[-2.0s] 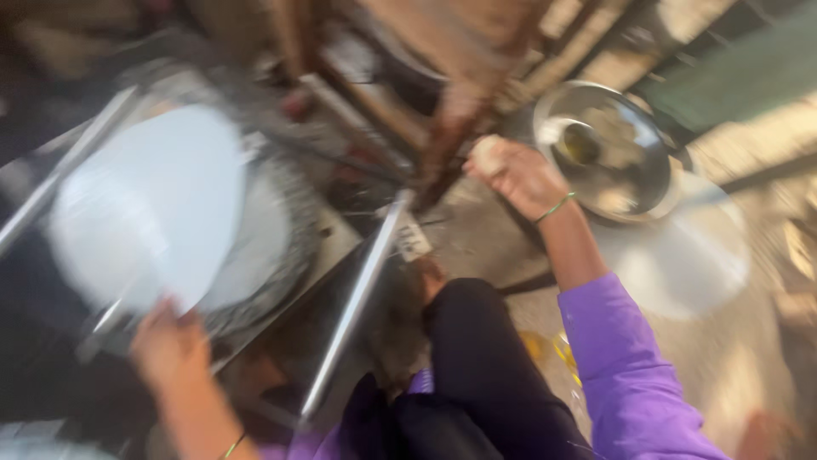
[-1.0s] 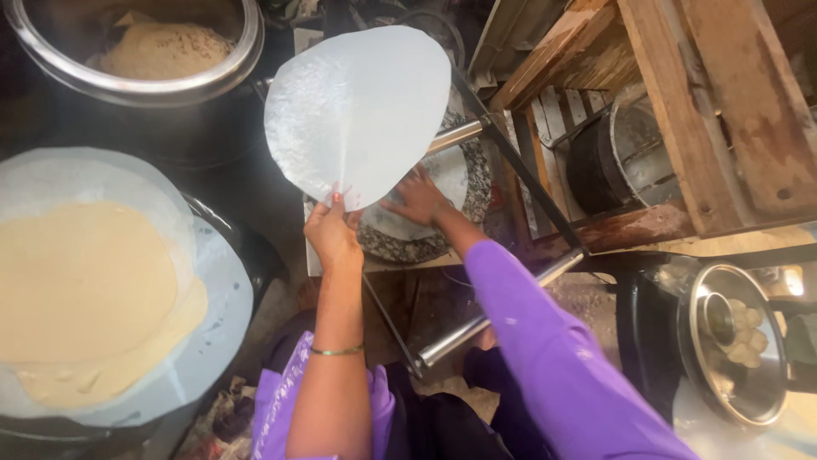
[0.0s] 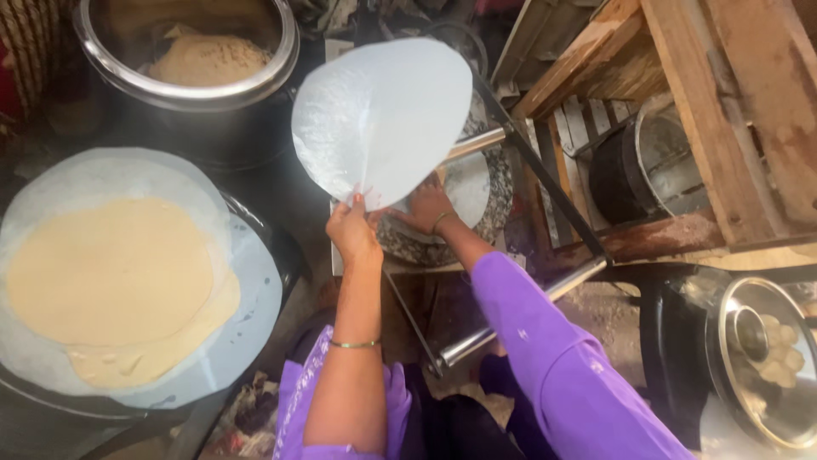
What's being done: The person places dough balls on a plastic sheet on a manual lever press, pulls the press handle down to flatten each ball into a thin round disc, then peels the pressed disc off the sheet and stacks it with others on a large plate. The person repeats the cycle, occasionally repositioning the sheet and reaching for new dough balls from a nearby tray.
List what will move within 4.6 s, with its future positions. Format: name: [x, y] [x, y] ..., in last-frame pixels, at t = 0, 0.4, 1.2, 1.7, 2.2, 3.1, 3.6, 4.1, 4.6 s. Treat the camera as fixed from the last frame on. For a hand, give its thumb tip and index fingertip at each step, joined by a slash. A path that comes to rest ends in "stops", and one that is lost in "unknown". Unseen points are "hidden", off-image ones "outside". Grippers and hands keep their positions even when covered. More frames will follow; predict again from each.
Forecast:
round translucent plastic sheet: [380, 120] [384, 121] [404, 128] [524, 210] [470, 213] [422, 177] [423, 164] [426, 174] [426, 174]
press frame with steel rollers: [437, 156] [437, 156] [428, 157] [423, 158] [425, 159] [427, 159] [428, 161] [425, 159] [420, 163]
left hand: [359, 193]/[361, 184] [361, 191]/[365, 181] [371, 188]/[375, 180] [390, 176]/[411, 187] [370, 178]/[377, 182] [381, 182]/[392, 198] [377, 187]/[385, 197] [451, 225]/[442, 223] [500, 329]/[477, 312]
right hand: [387, 204]/[399, 171] [400, 197]/[420, 163] [448, 227]/[480, 181] [578, 233]/[578, 225] [530, 240]/[523, 228] [451, 205]/[466, 185] [387, 187]/[415, 144] [462, 217]/[467, 205] [658, 278]/[671, 278]

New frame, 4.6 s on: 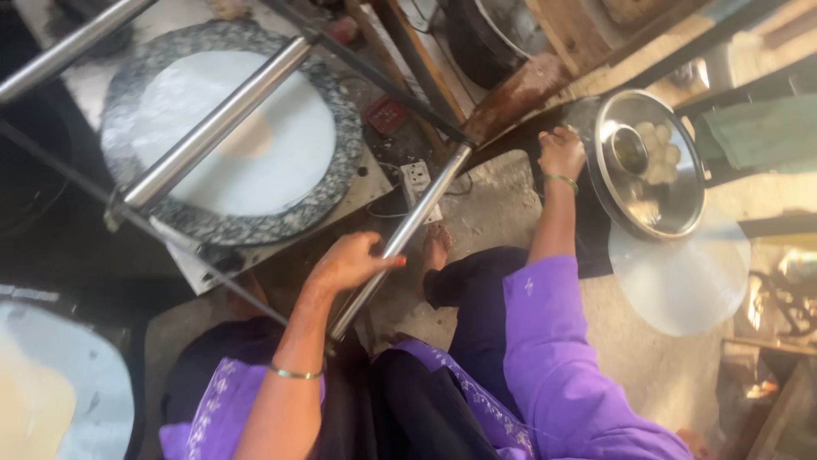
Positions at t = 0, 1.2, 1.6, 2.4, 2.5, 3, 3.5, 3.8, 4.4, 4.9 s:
dark lever with black handle: [559, 133] [530, 151] [514, 150] [504, 152] [503, 152] [510, 159] [515, 149] stops
left hand: [402, 259]/[379, 249] [380, 276]/[374, 263] [379, 276]/[369, 260] [378, 279]/[371, 264] [378, 278]/[371, 263] [378, 273]/[376, 263] [399, 264]/[377, 261] [397, 264]/[375, 264] [395, 264]/[372, 265] [390, 267]/[366, 267]
right hand: [541, 131]/[554, 125] [513, 145]/[519, 142] [495, 151]/[504, 148] [487, 154]/[495, 149] [487, 154]/[495, 149] [495, 157]/[502, 153] [500, 147]/[504, 146] [500, 146]/[505, 145] stops

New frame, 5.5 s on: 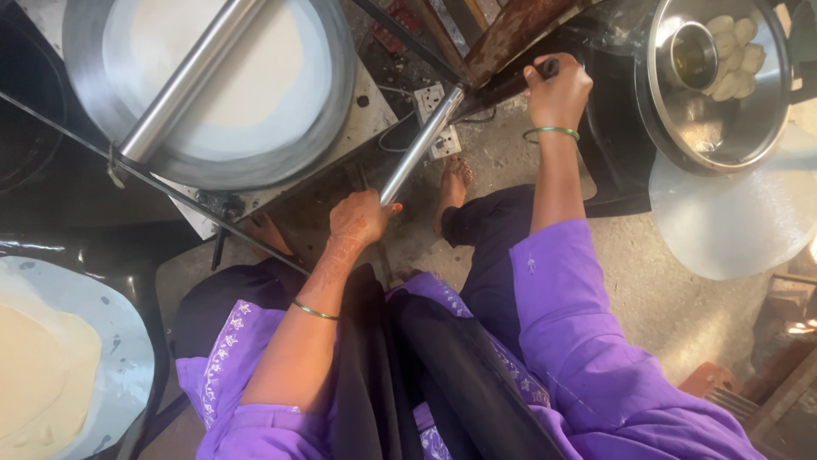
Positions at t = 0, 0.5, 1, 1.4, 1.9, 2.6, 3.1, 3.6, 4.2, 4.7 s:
press frame with steel rollers: [194, 70] [195, 72] [212, 59] [218, 55] [220, 51] [218, 34] [202, 25] [200, 23] [203, 24] [201, 34]
dark lever with black handle: [546, 69] [545, 66] [607, 29] [622, 4] hidden hidden hidden hidden hidden hidden
left hand: [401, 208]/[378, 208] [403, 208]/[380, 209] [410, 206]/[389, 206] [414, 205]/[392, 208] [414, 201]/[395, 202] [202, 199]/[169, 209] [217, 214]/[209, 208] [208, 191]/[209, 184] [211, 191]/[212, 185] [268, 162]/[245, 145]
right hand: [527, 67]/[539, 63] [528, 66]/[538, 62] [588, 23]/[600, 17] [602, 15]/outside [494, 80]/[509, 86] [397, 144]/[395, 148] [397, 130]/[394, 133] [398, 126]/[395, 128] [402, 125]/[397, 128] [439, 79]/[457, 56]

